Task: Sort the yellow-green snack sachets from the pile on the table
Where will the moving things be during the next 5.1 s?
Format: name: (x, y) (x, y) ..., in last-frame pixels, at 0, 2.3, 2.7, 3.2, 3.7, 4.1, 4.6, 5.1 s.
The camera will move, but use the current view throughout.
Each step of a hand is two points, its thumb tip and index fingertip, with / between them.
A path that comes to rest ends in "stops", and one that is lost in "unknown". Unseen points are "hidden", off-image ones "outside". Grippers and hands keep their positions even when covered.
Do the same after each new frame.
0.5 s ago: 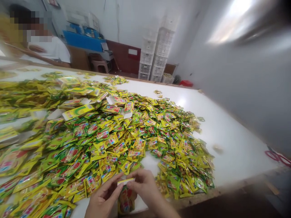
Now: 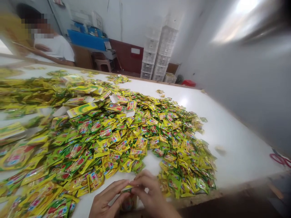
small yellow-green carton: hidden (7, 163) (103, 185) (122, 182) (121, 201) (123, 197) (120, 196) (120, 202)
bunch of yellow-green sachets: hidden hidden (119, 151) (131, 170) (121, 192) hidden hidden hidden
left hand: (126, 194)/(129, 180) outside (98, 183)/(101, 180) (124, 182)/(124, 177) (129, 190)/(130, 180) (121, 187)/(126, 180) (118, 186)/(119, 178) (117, 202)/(121, 188)

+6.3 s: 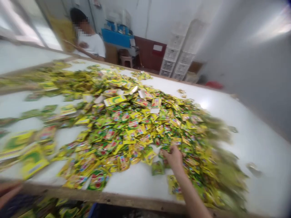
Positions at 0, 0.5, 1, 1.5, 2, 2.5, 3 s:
small yellow-green carton: (34, 162) (86, 165) (138, 169) (163, 177) (157, 182) (152, 187) (155, 184)
bunch of yellow-green sachets: (165, 151) (173, 161) (169, 162) (160, 165) (153, 172) hidden hidden
right hand: (165, 151)/(171, 152) (174, 160)/(175, 158) (172, 159)/(170, 156) (164, 165)/(160, 162) (157, 169)/(155, 167) (159, 173)/(158, 169) (150, 170)/(148, 168)

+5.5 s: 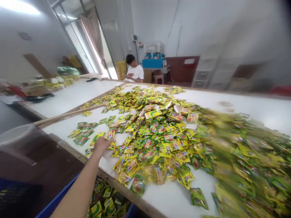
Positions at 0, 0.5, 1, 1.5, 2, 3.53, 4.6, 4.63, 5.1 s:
small yellow-green carton: (110, 136) (114, 132) (168, 164) (201, 194) (201, 207) (205, 207) hidden hidden hidden
bunch of yellow-green sachets: hidden hidden (217, 182) (203, 182) (191, 195) hidden hidden hidden hidden
left hand: (112, 136)/(109, 136) (115, 127)/(112, 127) (160, 155)/(159, 154) (194, 192)/(192, 195) (197, 206)/(196, 202) (186, 205)/(191, 197) (167, 186)/(167, 184) (167, 186)/(167, 184) (194, 203)/(202, 202)

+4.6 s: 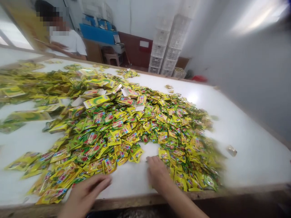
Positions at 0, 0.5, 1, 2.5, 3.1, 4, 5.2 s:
small yellow-green carton: hidden hidden hidden (74, 196) (154, 178) (157, 181) (156, 178)
bunch of yellow-green sachets: hidden (166, 159) (159, 162) (148, 170) (155, 161) (154, 168) hidden
left hand: (112, 179)/(114, 176) (140, 178)/(146, 173) (156, 166)/(155, 170) (90, 185)/(86, 183) (155, 174)/(153, 165) (158, 176)/(158, 171) (151, 174)/(153, 169)
right hand: (152, 167)/(146, 161) (165, 159)/(162, 153) (161, 161)/(161, 161) (146, 166)/(146, 164) (156, 165)/(155, 165) (158, 168)/(157, 167) (155, 175)/(153, 171)

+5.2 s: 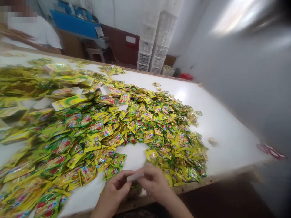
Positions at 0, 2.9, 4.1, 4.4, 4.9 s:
small yellow-green carton: hidden (70, 157) (133, 168) (133, 172) (129, 180)
bunch of yellow-green sachets: hidden (135, 159) (135, 162) (135, 166) (129, 170)
left hand: (133, 180)/(136, 173) (66, 163)/(67, 157) (139, 166)/(138, 160) (141, 170)/(140, 165) (135, 173)/(135, 169)
right hand: (137, 180)/(134, 176) (136, 153)/(136, 156) (142, 162)/(136, 157) (138, 166)/(138, 168) (135, 167)/(135, 169)

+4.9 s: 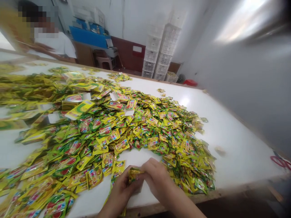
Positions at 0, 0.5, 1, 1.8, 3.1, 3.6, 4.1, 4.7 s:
small yellow-green carton: (135, 184) (137, 187) (137, 192) (131, 196) (132, 195) hidden hidden hidden
green snack sachet: hidden hidden hidden (155, 168) (155, 168) (153, 169) (119, 168) (117, 163)
left hand: (142, 178)/(141, 173) (138, 178)/(141, 177) (140, 182)/(141, 180) (129, 190)/(137, 179) (131, 191)/(135, 181) unknown
right hand: (142, 172)/(142, 174) (142, 177)/(143, 175) (141, 178)/(143, 176) (140, 186)/(142, 187) (138, 189)/(137, 184) (154, 174)/(152, 165) (122, 159)/(120, 161) (125, 166)/(121, 159)

